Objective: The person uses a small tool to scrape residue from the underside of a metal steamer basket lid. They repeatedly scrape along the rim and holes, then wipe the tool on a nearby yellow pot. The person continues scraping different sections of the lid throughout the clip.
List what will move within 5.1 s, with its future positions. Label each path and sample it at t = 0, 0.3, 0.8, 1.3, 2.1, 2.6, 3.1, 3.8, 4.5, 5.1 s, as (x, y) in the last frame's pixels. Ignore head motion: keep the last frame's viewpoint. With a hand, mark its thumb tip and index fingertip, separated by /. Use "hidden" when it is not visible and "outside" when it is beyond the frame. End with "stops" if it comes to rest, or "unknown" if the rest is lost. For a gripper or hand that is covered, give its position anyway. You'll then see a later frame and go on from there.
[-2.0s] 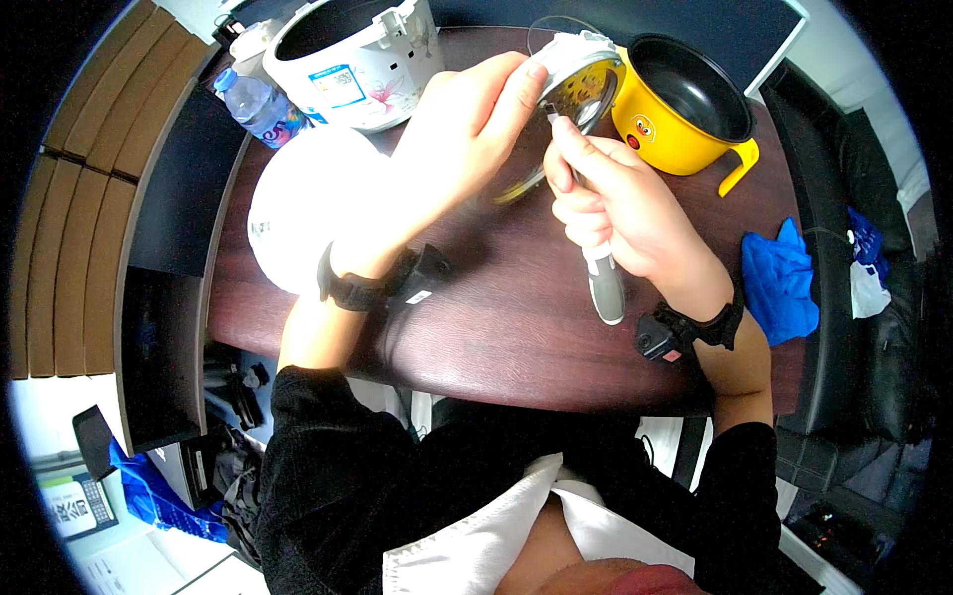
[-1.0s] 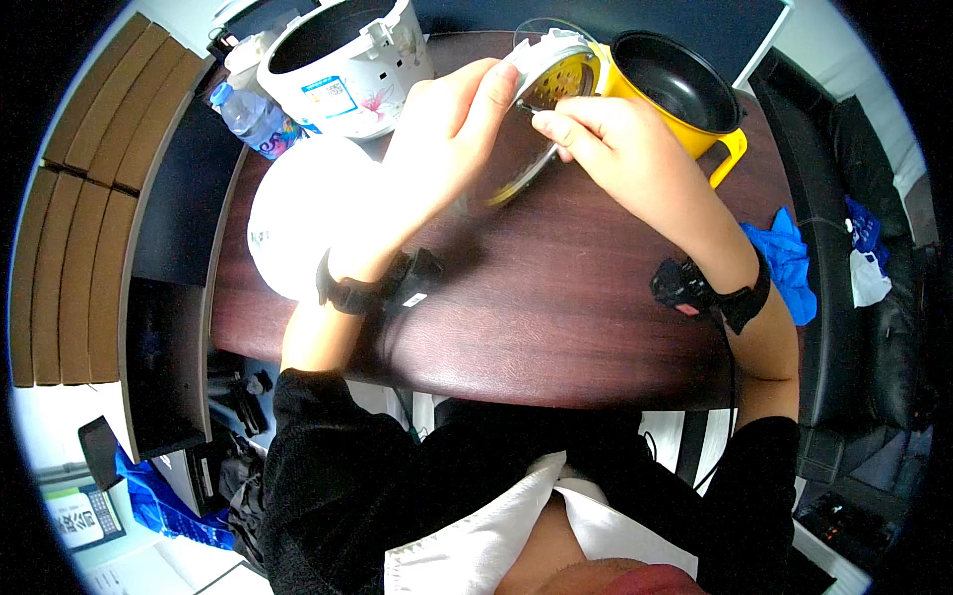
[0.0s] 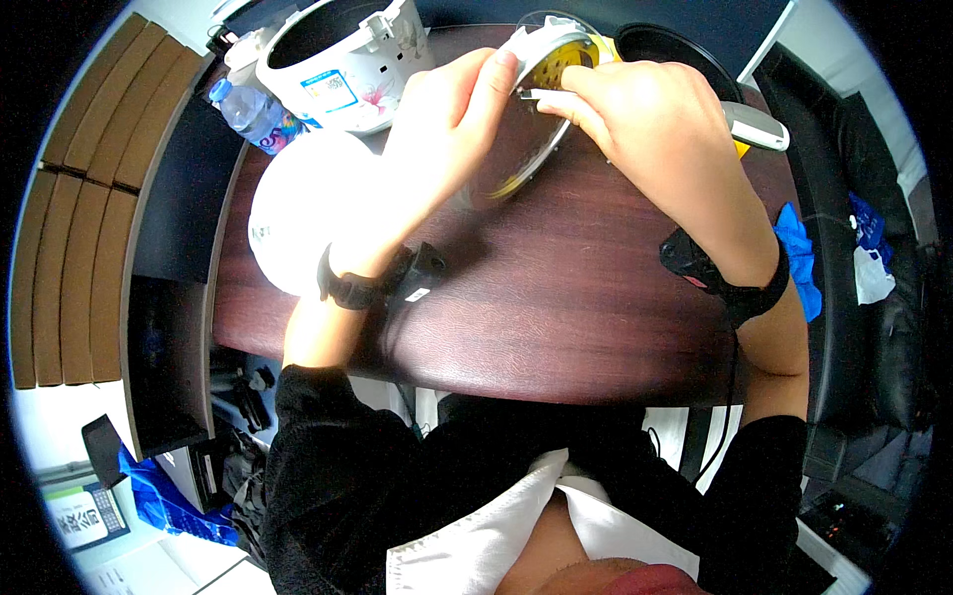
flathead screwdriver with gray and white handle: (655, 110) (597, 198) (574, 200) (605, 145) (611, 144) (615, 144) (612, 175) (581, 196) (641, 127) (625, 133)
right hand: (550, 109)/(589, 102) (557, 108)/(569, 170) (542, 107)/(557, 171) (532, 112)/(559, 131) unknown

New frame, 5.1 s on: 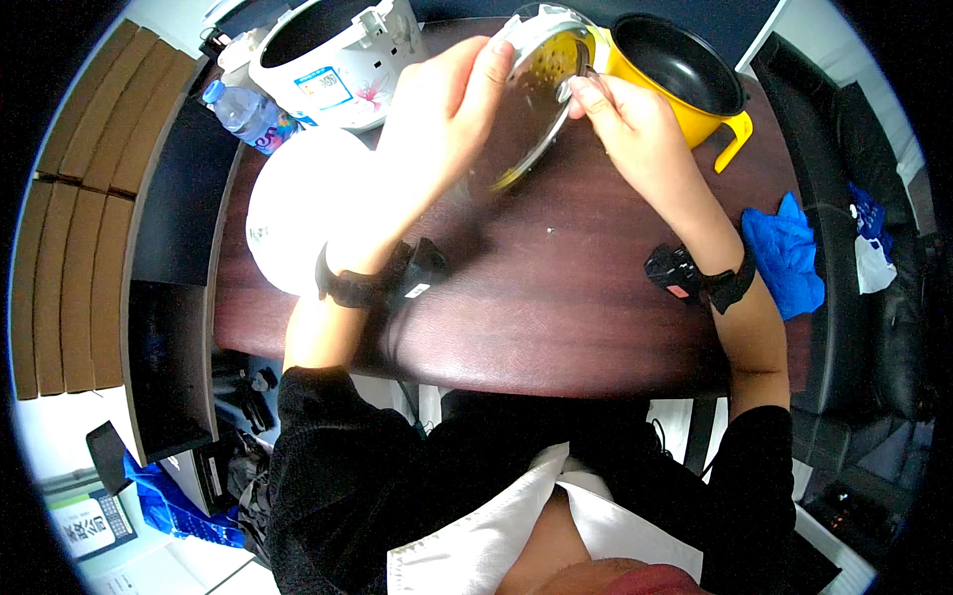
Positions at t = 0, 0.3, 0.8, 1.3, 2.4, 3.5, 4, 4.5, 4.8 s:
round white cooker lid with metal inner plate: (526, 103) (512, 106) (502, 98) (495, 102) (496, 97) (464, 118) (485, 115) stops
flathead screwdriver with gray and white handle: (622, 122) (659, 165) (660, 162) (599, 227) (678, 115) (630, 102) (567, 168) (571, 173) (581, 133)
left hand: (512, 47)/(502, 61) (518, 54)/(498, 56) (501, 69)/(473, 33) (488, 63)/(469, 43) (485, 69)/(461, 42) (460, 87)/(431, 53) (501, 92)/(455, 49) (516, 93)/(471, 47) (520, 92)/(478, 50)
right hand: (572, 89)/(575, 112) (633, 109)/(630, 146) (641, 141)/(642, 171) (566, 236)/(583, 223) (682, 54)/(665, 108) (611, 33)/(610, 103) (531, 96)/(555, 170) (535, 100)/(566, 172) (544, 96)/(569, 153)

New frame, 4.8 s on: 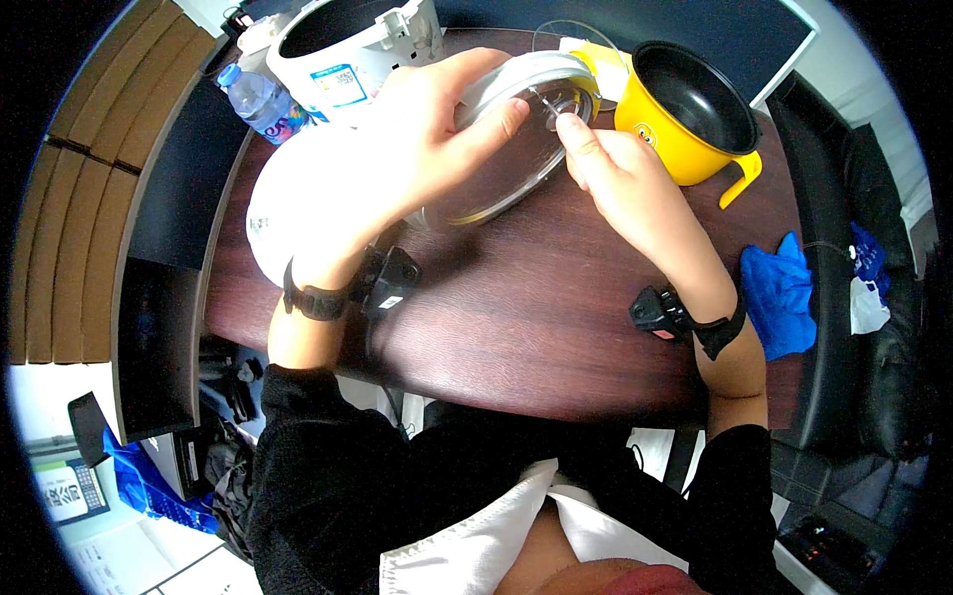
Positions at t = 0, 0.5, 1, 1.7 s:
round white cooker lid with metal inner plate: (502, 138) (508, 135) (516, 118) (514, 117)
flathead screwdriver with gray and white handle: (593, 161) (603, 152) (585, 206) (592, 190)
left hand: (538, 115)/(500, 66) (534, 107)/(515, 63) (545, 101)/(522, 59) (536, 106)/(517, 54)

